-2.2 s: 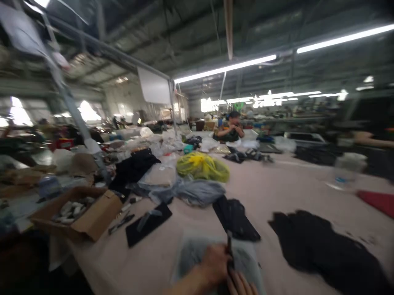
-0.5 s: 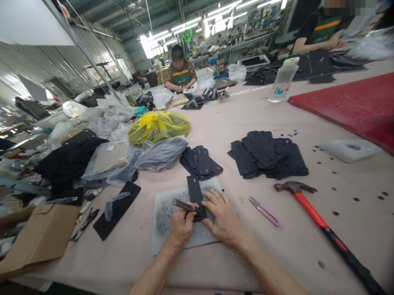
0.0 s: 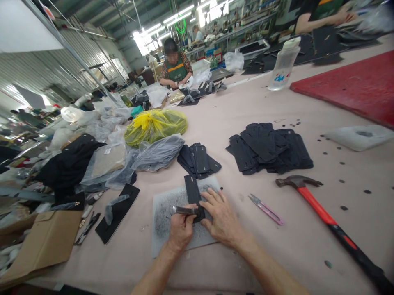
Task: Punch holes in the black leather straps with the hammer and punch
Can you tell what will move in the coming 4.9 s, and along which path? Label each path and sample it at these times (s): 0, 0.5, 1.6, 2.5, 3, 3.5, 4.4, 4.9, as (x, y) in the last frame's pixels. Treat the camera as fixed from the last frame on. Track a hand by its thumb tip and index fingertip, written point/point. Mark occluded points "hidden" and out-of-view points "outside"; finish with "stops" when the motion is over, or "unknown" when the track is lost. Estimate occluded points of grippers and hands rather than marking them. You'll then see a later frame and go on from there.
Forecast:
red-handled claw hammer: (328, 220) (328, 220) hidden hidden hidden (305, 207) stops
metal hole punch: (187, 211) (191, 209) (197, 209) (199, 210) hidden hidden (166, 201) (165, 200)
black leather strap: (194, 197) (194, 197) (188, 201) (188, 201) (188, 200) (189, 200) (193, 198) (250, 152)
left hand: (191, 213)/(197, 208) (193, 213)/(199, 207) (193, 215)/(196, 216) (196, 217)/(199, 217) unknown

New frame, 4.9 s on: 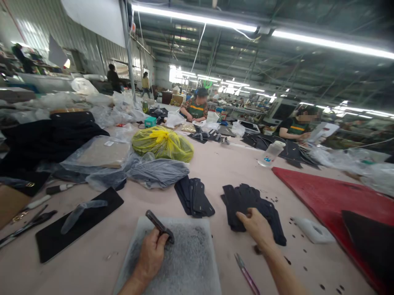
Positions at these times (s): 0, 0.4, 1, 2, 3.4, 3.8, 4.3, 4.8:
metal hole punch: (159, 226) (161, 227) (162, 226) (160, 226) (180, 232) (181, 233) (185, 238) (181, 236)
black leather strap: (199, 198) (200, 197) (207, 201) (194, 263) (190, 289) (183, 286) stops
left hand: (165, 233)/(168, 236) (167, 234)/(170, 236) (167, 233)/(169, 235) (166, 233)/(168, 235) (186, 239)/(189, 239) stops
right hand: (239, 212)/(243, 211) (196, 202)/(204, 201) (208, 206)/(211, 206) (204, 260)/(200, 248) outside/(193, 262) outside/(190, 261) (188, 291)/(193, 260) (189, 291)/(193, 261)

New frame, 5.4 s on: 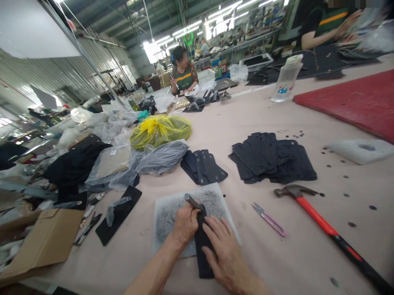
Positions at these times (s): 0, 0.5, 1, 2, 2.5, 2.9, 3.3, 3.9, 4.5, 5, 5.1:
red-handled claw hammer: (326, 227) (322, 224) (289, 207) (231, 221) (313, 215) (321, 227) stops
metal hole punch: (195, 204) (197, 201) (198, 203) (200, 202) (198, 200) (196, 201) (174, 196) (178, 205) (183, 216) (187, 217) (187, 217)
black leather strap: (204, 243) (202, 243) (202, 243) (202, 243) (202, 243) (202, 246) (201, 235) (196, 211) (195, 206) stops
left hand: (195, 208)/(200, 204) (196, 210)/(201, 209) (196, 211)/(200, 210) (197, 211)/(200, 211) (196, 211)/(199, 211) (196, 209)/(199, 209) (181, 204)/(185, 204) (183, 210)/(188, 208) (188, 220)/(195, 217) (191, 221)/(197, 216) (192, 221)/(197, 216)
right hand: (213, 244)/(206, 224) (326, 236)/(339, 245) (277, 214)/(281, 222) (243, 227)/(258, 236) (309, 219)/(318, 233) (203, 281)/(195, 235) (203, 272)/(194, 228) (207, 236)/(198, 212) (206, 230)/(197, 206) stops

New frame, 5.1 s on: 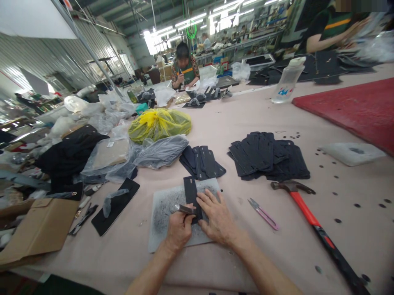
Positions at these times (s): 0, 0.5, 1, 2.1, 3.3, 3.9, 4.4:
red-handled claw hammer: (312, 220) (312, 220) (312, 220) (238, 214) hidden (265, 211) (265, 211)
metal hole punch: (185, 210) (187, 208) (191, 207) (195, 210) (192, 208) (169, 197) (172, 201)
left hand: (190, 214)/(195, 209) (191, 213)/(196, 208) (191, 214)/(196, 209) (190, 215)/(194, 216) (190, 215)/(194, 216) (178, 204)/(182, 205) (176, 207)/(183, 203)
right hand: (203, 222)/(196, 200) (203, 221)/(196, 201) (277, 212)/(279, 198) (241, 226)/(252, 231) unknown

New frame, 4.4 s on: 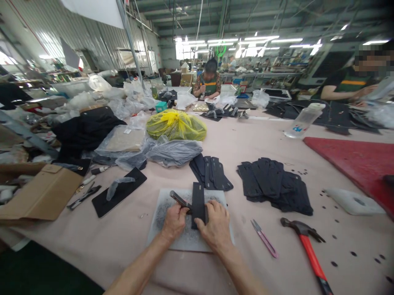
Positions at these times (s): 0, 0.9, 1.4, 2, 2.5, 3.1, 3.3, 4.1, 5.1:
metal hole punch: (181, 202) (179, 201) (181, 201) (181, 201) (185, 202) (183, 203) (183, 201) (196, 201) (203, 203)
black leather strap: (198, 206) (262, 178) (263, 177) (263, 177) hidden hidden hidden hidden hidden
black leather strap: hidden (215, 173) (218, 173) (203, 237) (209, 230) (208, 239) (204, 238) (201, 239) (200, 240)
left hand: (184, 208)/(190, 206) (183, 205)/(188, 204) (184, 206)/(189, 204) (185, 206)/(189, 206) (186, 209)/(190, 207) (187, 209)/(191, 207) (189, 206)/(194, 206) (201, 205)/(205, 207) (202, 208)/(207, 207)
right hand: (200, 219)/(203, 207) (256, 180)/(264, 177) (219, 177)/(223, 178) (207, 246)/(210, 233) (214, 244)/(215, 225) (210, 238)/(212, 217) (201, 237)/(207, 217) (204, 247)/(206, 217) (233, 238)/(233, 222)

